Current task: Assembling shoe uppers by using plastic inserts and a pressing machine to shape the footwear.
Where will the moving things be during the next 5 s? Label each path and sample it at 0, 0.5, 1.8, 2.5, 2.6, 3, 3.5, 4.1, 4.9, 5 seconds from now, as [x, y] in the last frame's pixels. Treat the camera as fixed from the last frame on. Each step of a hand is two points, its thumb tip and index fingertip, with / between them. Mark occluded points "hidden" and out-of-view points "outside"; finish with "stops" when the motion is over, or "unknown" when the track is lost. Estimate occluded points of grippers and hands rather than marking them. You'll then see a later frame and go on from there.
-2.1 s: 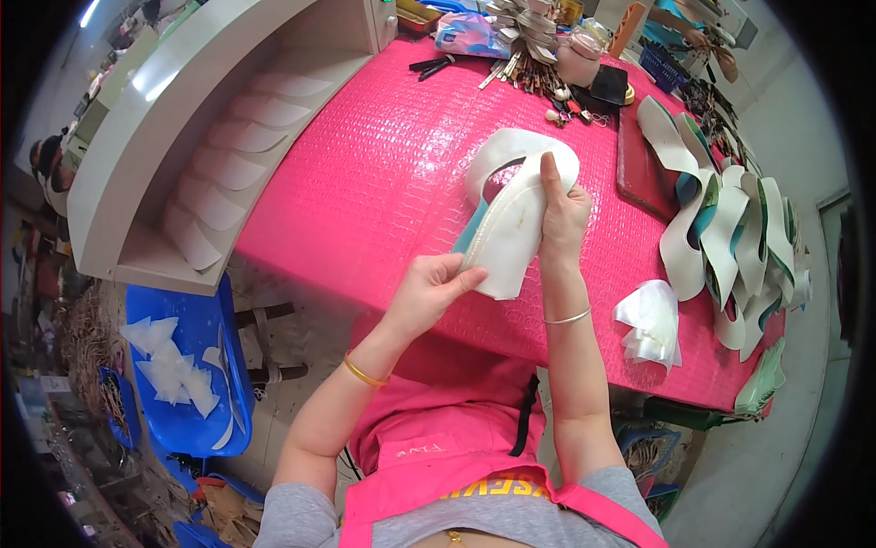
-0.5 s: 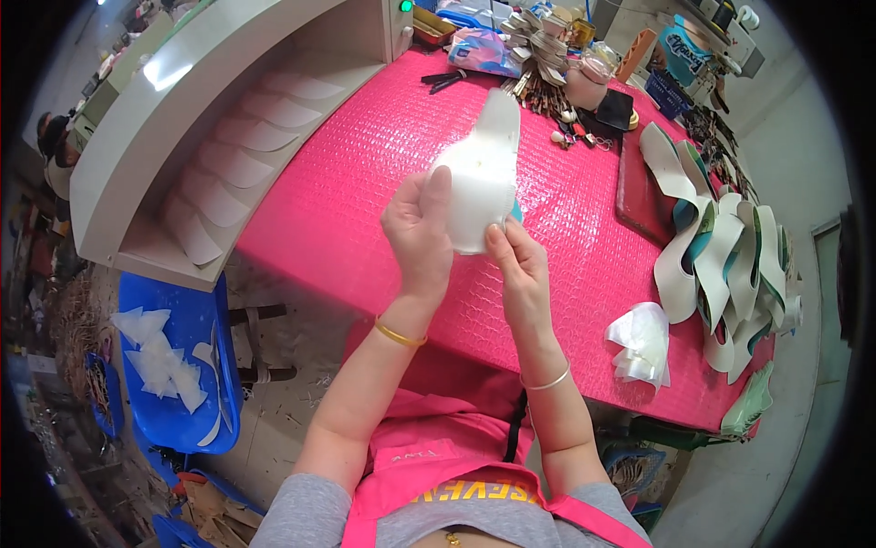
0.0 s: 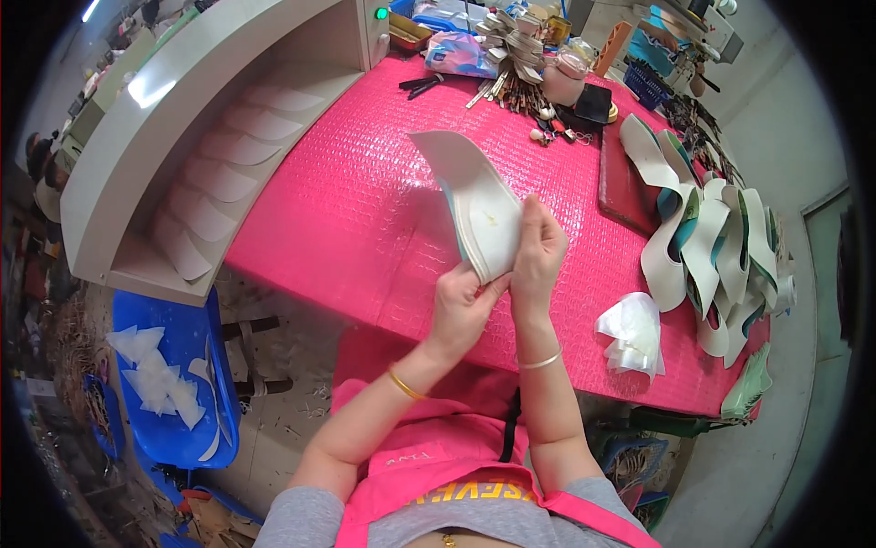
mint green shoe upper with white and teal backing: [479, 205] [458, 200] [440, 212] [516, 225] [502, 177] [487, 199] [494, 208] [466, 225] [492, 152] [477, 212]
left hand: [509, 276]/[508, 265] [451, 251]/[461, 225] [353, 155]/[443, 147] [412, 102]/[465, 114] [470, 112]/[497, 117] [464, 247]/[488, 240] [452, 240]/[493, 239] [494, 336]/[493, 300] [498, 234]/[493, 230] [475, 281]/[471, 279]
right hand: [540, 197]/[516, 234] [470, 215]/[450, 208] [461, 183]/[465, 210] [585, 124]/[568, 125] [592, 115]/[562, 116] [516, 157]/[508, 176] [509, 124]/[522, 149] [505, 235]/[479, 187] [548, 229]/[543, 216] [517, 285]/[514, 273]

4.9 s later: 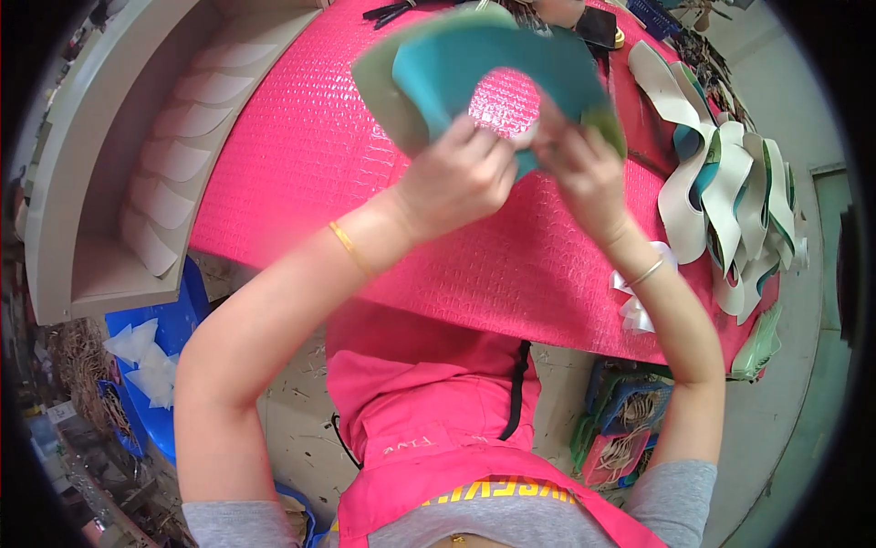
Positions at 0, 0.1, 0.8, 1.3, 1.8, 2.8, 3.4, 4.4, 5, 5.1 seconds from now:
mint green shoe upper with white and teal backing: [479, 75] [465, 148] [452, 164] [442, 158] [441, 179] [470, 159] [525, 162] [609, 183] [592, 204] [585, 198]
left hand: [493, 175]/[487, 171] [469, 233]/[463, 230] [468, 216]/[451, 204] [464, 217]/[449, 198] [481, 254]/[493, 218] [528, 252]/[529, 223] [533, 252]/[533, 224] [543, 234]/[548, 227] [537, 238]/[545, 227] [541, 236]/[551, 221]
right hand: [554, 166]/[549, 151] [520, 234]/[516, 220] [503, 214]/[510, 198] [497, 219]/[506, 197] [499, 215]/[498, 195] [519, 192]/[506, 138] [556, 193]/[555, 187] [583, 227]/[573, 202] [565, 205]/[557, 174] [563, 211]/[556, 177]

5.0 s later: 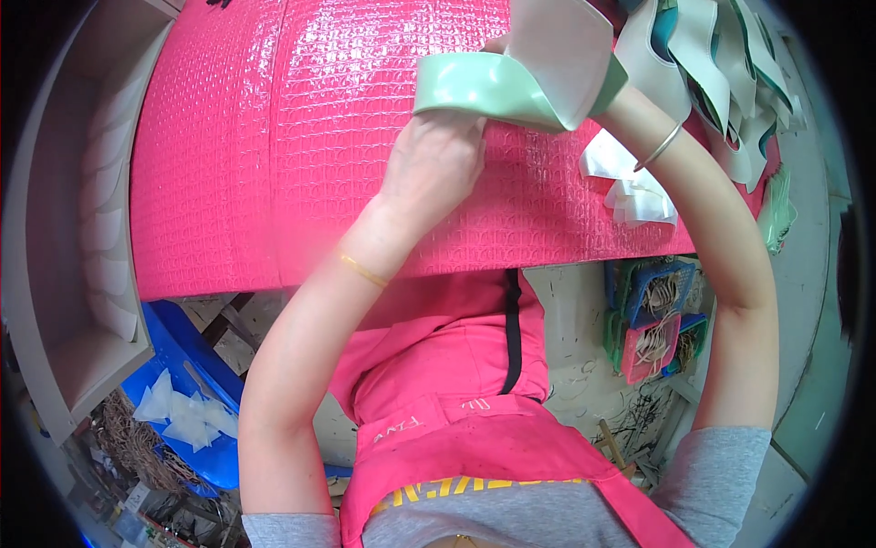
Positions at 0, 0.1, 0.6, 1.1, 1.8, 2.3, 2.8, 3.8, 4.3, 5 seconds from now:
mint green shoe upper with white and teal backing: [527, 79] [514, 75] [566, 58] [492, 70] [458, 88] [488, 59] [438, 105] [483, 89] [453, 93] [445, 88]
left hand: [471, 142]/[477, 126] [475, 138]/[481, 117] [497, 115]/[502, 98] [420, 190]/[415, 184] [410, 192]/[425, 155] [437, 175]/[444, 150] [419, 229]/[418, 190] [451, 210]/[437, 167] [451, 210]/[439, 167] [483, 186]/[469, 141]
right hand: [491, 92]/[466, 59] [492, 99]/[465, 62] [537, 83]/[535, 53] [435, 131]/[428, 123] [434, 136]/[422, 126] [480, 110]/[463, 96] [455, 142]/[424, 123] [486, 110]/[471, 95] [454, 133]/[436, 114] [481, 112]/[468, 96]

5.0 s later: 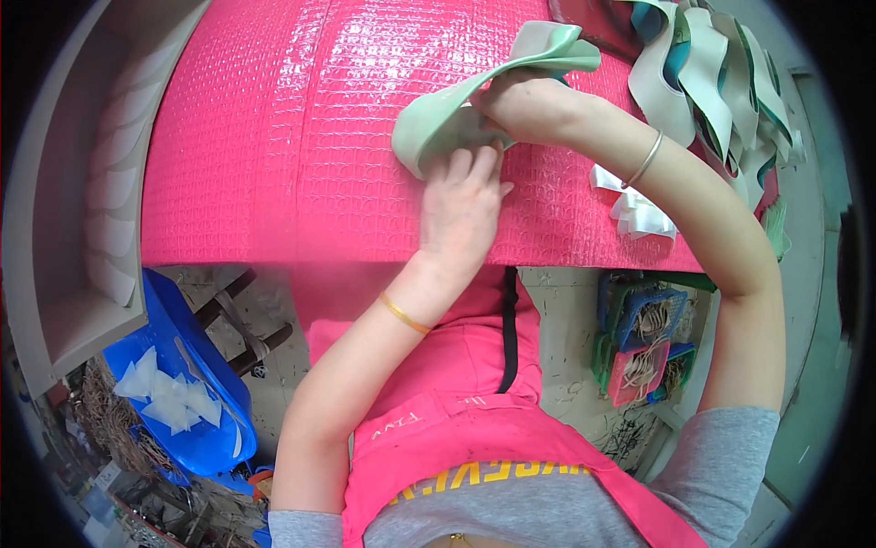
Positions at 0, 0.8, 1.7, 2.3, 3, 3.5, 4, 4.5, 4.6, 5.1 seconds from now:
mint green shoe upper with white and teal backing: [472, 96] [490, 90] [441, 102] [487, 103] [573, 118] [358, 101] [367, 172] [423, 165] [430, 171] [405, 188]
left hand: [498, 190]/[490, 146] [544, 178]/[511, 132] [464, 230]/[476, 196] [508, 233]/[513, 188] [504, 227]/[499, 220] [335, 138]/[372, 114] [280, 253]/[254, 208] [366, 90]/[341, 121] [386, 84]/[359, 109] [342, 114]/[335, 124]
right hand: [502, 122]/[491, 106] [513, 122]/[481, 106] [549, 215]/[557, 212] [558, 215]/[556, 196] [547, 219]/[518, 171] [407, 72]/[434, 121] [404, 192]/[417, 173] [474, 173]/[454, 140] [468, 147]/[456, 138] [480, 165]/[465, 155]

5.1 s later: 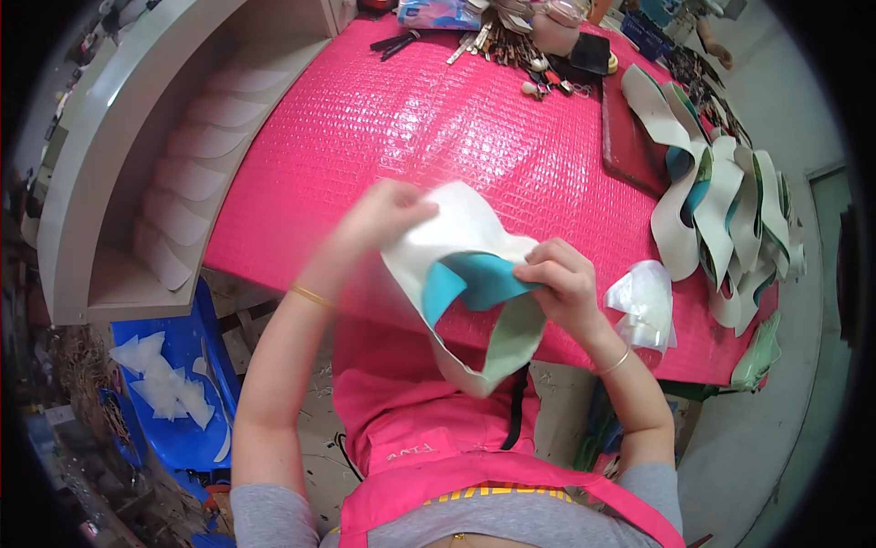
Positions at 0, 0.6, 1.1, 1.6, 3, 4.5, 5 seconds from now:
mint green shoe upper with white and teal backing: [468, 281] [494, 305] [483, 269] [471, 280] [495, 292] [528, 302] [530, 286]
left hand: [430, 206]/[421, 212] [429, 320]/[443, 296] [455, 320]/[455, 291] [472, 339]/[469, 332] [475, 290]/[478, 257] [500, 293]/[507, 261] [512, 284]/[518, 255]
right hand: [528, 277]/[520, 269] [542, 300]/[543, 288] [503, 234]/[505, 222] [500, 244]/[488, 203] [489, 246]/[487, 226] [509, 238]/[505, 225] [537, 237]/[531, 222]

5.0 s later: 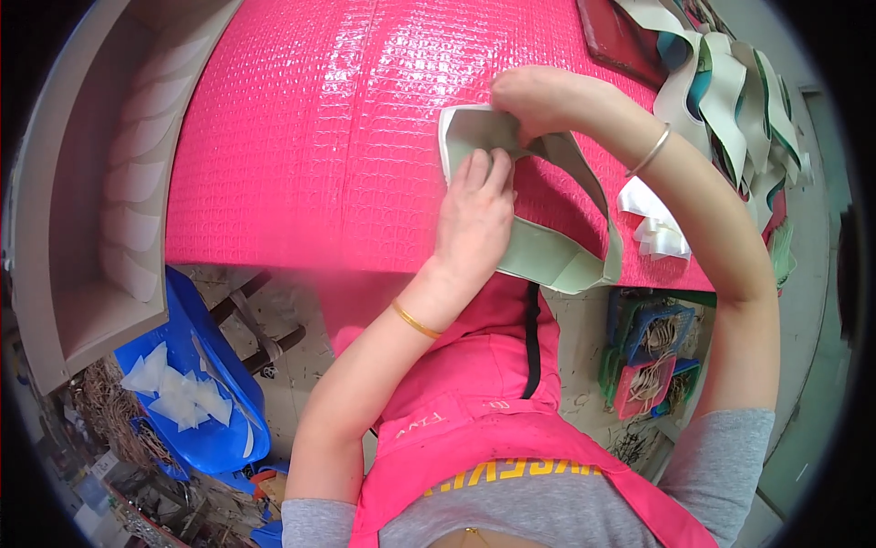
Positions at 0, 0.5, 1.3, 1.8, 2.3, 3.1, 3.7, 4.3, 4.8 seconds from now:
mint green shoe upper with white and teal backing: [527, 199] [533, 193] [533, 202] [546, 229] [528, 209] [536, 206] [538, 222] [527, 219] [524, 208]
left hand: [505, 200]/[506, 164] [506, 193]/[508, 166] [562, 138]/[557, 133] [535, 117]/[529, 113] [501, 219]/[501, 175] [523, 195]/[523, 164] [578, 107]/[580, 84] [563, 141]/[556, 125] [509, 211]/[512, 171]
right hand: [525, 141]/[515, 126] [559, 155]/[541, 133] [577, 210]/[560, 184] [552, 164]/[542, 148] [512, 144]/[526, 127] [551, 149]/[559, 134] [580, 190]/[574, 181] [575, 197]/[561, 181] [544, 149]/[553, 141]

